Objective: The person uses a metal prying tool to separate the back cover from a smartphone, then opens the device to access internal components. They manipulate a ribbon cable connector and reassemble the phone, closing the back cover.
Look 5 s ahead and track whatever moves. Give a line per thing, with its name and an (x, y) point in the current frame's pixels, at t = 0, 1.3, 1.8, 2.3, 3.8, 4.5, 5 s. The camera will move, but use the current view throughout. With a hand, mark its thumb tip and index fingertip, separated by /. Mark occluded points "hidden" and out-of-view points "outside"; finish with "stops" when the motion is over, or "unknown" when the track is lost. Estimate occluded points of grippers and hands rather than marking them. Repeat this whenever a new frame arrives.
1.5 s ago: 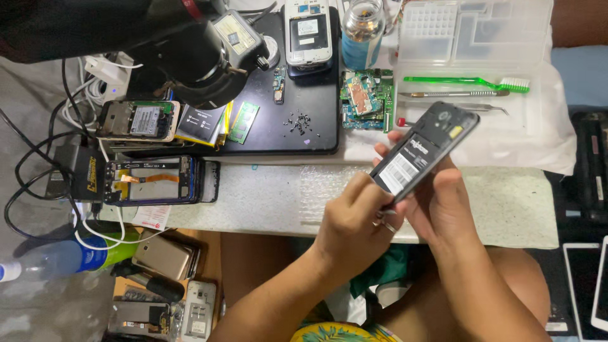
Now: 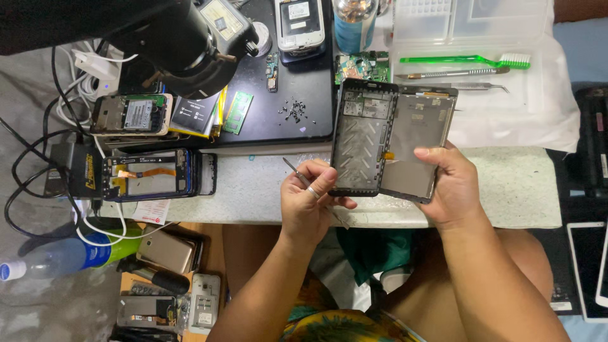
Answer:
black smartphone body frame: (362, 138) (383, 138) (383, 157) (376, 173) (367, 168) stops
smartphone screen panel: (419, 143) (436, 148) (429, 188) (385, 219) stops
metal prying tool: (313, 189) (326, 178) (322, 158) (352, 156) (322, 221) (329, 235) (322, 223)
left hand: (328, 171)/(328, 179) (351, 162)/(352, 162) (343, 163)/(343, 161) (342, 159)/(349, 153) (340, 214)/(340, 205) (341, 236)/(335, 224) (339, 212)/(347, 199)
right hand: (425, 150)/(407, 128) (460, 129)/(416, 119) (465, 164)/(420, 144) (381, 225)/(367, 217) (375, 229)/(362, 214) (375, 230)/(360, 216) (374, 229)/(358, 219)

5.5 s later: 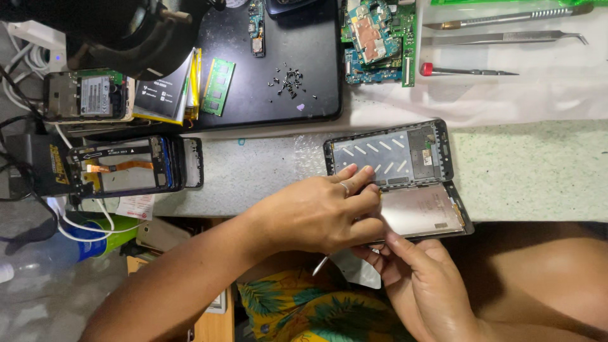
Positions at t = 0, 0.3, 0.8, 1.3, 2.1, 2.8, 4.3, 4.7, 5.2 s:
smartphone screen panel: (413, 212) (415, 213) (415, 212) (405, 214) (407, 215) (406, 216) (408, 215) (411, 210) (403, 203)
metal prying tool: (331, 255) (331, 258) (325, 258) (327, 169) (324, 215) (318, 208) (311, 251) (315, 233) (308, 230)
left hand: (363, 237)/(371, 221) (366, 243)/(366, 220) (364, 239)/(364, 215) (364, 183)/(361, 170) (360, 202)/(341, 204) (358, 198)/(340, 197) (348, 260)/(347, 229) (339, 227)/(347, 212) (334, 223)/(339, 208)
right hand: (396, 230)/(374, 216) (396, 232)/(374, 217) (396, 233)/(376, 211) (397, 228)/(376, 217) (395, 231)/(374, 220) (395, 231)/(374, 219) (404, 229)/(378, 219) (465, 310)/(450, 335) (474, 201)/(448, 184)

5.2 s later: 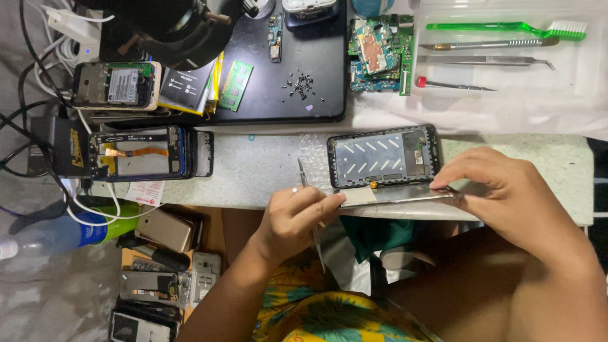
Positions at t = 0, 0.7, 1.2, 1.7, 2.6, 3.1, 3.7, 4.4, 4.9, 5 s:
black smartphone body frame: (385, 157) (385, 157) (385, 157) (402, 153) (417, 136) (418, 141) (413, 140) (428, 139) (406, 150) (403, 150)
smartphone screen panel: (397, 196) (403, 152) (405, 151) (401, 146) (414, 125) (416, 128) (414, 114) (427, 121) (406, 133) (404, 130)
metal prying tool: (313, 216) (334, 184) (336, 184) (336, 184) (339, 141) (342, 149) (337, 132) (344, 146) (323, 162) (324, 158)
clear bubble wrap sheet: (353, 172) (353, 172) (353, 172) (353, 172) (353, 172) (353, 172) (375, 190) (393, 172) (380, 179) (380, 181)
left hand: (336, 211)/(341, 195) (363, 191)/(364, 168) (348, 185)/(367, 163) (344, 181)/(361, 157) (358, 124)/(355, 120) (365, 131)/(356, 127) (365, 120)/(357, 117) (377, 134)/(368, 133) (354, 145)/(346, 142) (356, 141)/(348, 140)
right hand: (458, 198)/(435, 182) (442, 142)/(453, 115) (447, 153)/(448, 124) (418, 195)/(436, 120) (453, 140)/(459, 115) (452, 143)/(466, 107) (379, 211)/(386, 191) (381, 192)/(393, 147) (382, 195)/(379, 165) (392, 192)/(391, 170)

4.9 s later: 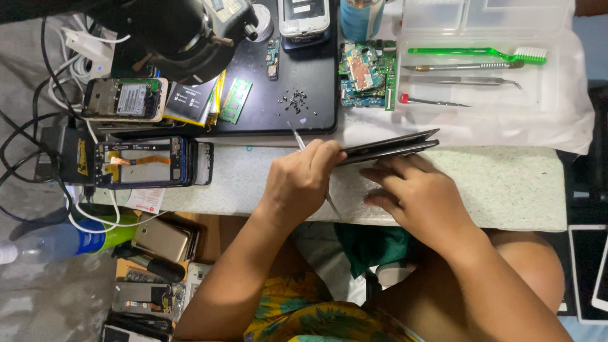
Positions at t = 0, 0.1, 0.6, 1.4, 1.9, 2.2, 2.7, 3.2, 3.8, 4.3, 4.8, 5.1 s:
smartphone screen panel: (387, 143) (385, 140) (388, 139) (384, 125) (387, 124) (392, 123) (389, 123) (387, 125) (383, 134) (384, 133) (388, 121) (389, 119)
metal prying tool: (315, 169) (316, 165) (316, 163) (305, 173) (331, 213) (342, 210) (340, 203) (344, 197) (344, 199) (345, 199) (316, 200) (353, 187)
clear bubble wrap sheet: (366, 183) (367, 187) (370, 192) (370, 192) (374, 192) (375, 186) (378, 182) stops
left hand: (342, 153)/(336, 151) (344, 150)/(337, 149) (342, 146)/(337, 142) (317, 153)/(327, 128) (352, 211)/(356, 193) (369, 204)/(364, 184) (370, 196)/(363, 178) (371, 194)/(367, 167) (370, 195)/(365, 168) (371, 196)/(368, 168) (346, 194)/(345, 169) (374, 169)/(374, 158)
right hand: (369, 201)/(366, 172) (379, 199)/(378, 178) (408, 134)/(412, 123) (413, 125)/(424, 114) (411, 120)/(424, 112) (419, 119)/(432, 112) (417, 120)/(430, 114) (425, 136)/(414, 129) (397, 168)/(399, 146) (395, 166)/(408, 149) (402, 151)/(412, 135) (404, 148)/(413, 131)

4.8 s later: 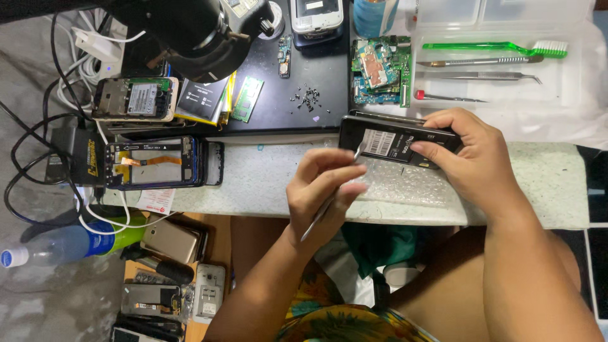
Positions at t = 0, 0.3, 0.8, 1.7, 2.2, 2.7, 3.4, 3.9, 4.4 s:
black smartphone body frame: (397, 143) (400, 141) (399, 142) (401, 144) (404, 144) (394, 164) (386, 178) stops
smartphone screen panel: (401, 118) (402, 115) (401, 118) (405, 122) (406, 125) (396, 156) (386, 174) stops
metal prying tool: (331, 198) (367, 184) (376, 185) (379, 191) (371, 185) (329, 165) (319, 203) (329, 200) (345, 208)
left hand: (362, 192)/(359, 166) (388, 166)/(389, 154) (392, 163)/(395, 157) (392, 167)/(374, 175) (398, 160)/(390, 158) (374, 167)/(360, 148) (344, 204)/(339, 199) (355, 199)/(346, 196) (362, 199)/(353, 200)
right hand: (415, 148)/(425, 131) (417, 144)/(426, 127) (415, 146)/(427, 126) (417, 148)/(429, 129) (416, 150)/(430, 132) (416, 175)/(427, 167) (407, 207)/(406, 201) (403, 207)/(405, 203) (401, 207)/(402, 203)

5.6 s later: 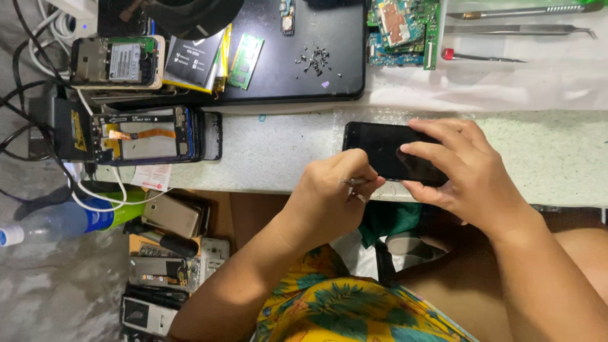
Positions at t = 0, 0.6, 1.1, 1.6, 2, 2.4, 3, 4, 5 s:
black smartphone body frame: (401, 157) (402, 156) (399, 150) (389, 148) (407, 156) (415, 140) stops
smartphone screen panel: (401, 152) (401, 152) (399, 143) (392, 140) (405, 150) (411, 161) (422, 160) (421, 172) (412, 194)
metal prying tool: (359, 181) (340, 219) (316, 201) (324, 209) (314, 186) (323, 179) (331, 181) (332, 167) (334, 193)
left hand: (375, 180)/(363, 179) (370, 201)/(357, 203) (346, 194)/(339, 188) (351, 194)/(346, 187) (339, 164)/(335, 153) (354, 171)/(346, 157) (357, 179)/(352, 176) (356, 173)/(359, 157) (346, 201)/(362, 178)
right hand: (407, 182)/(408, 145) (405, 183)/(412, 145) (406, 174)/(411, 138) (405, 169)/(409, 134) (409, 183)/(404, 137) (415, 189)/(397, 145) (443, 206)/(468, 127) (450, 192)/(454, 118) (435, 216)/(415, 183)

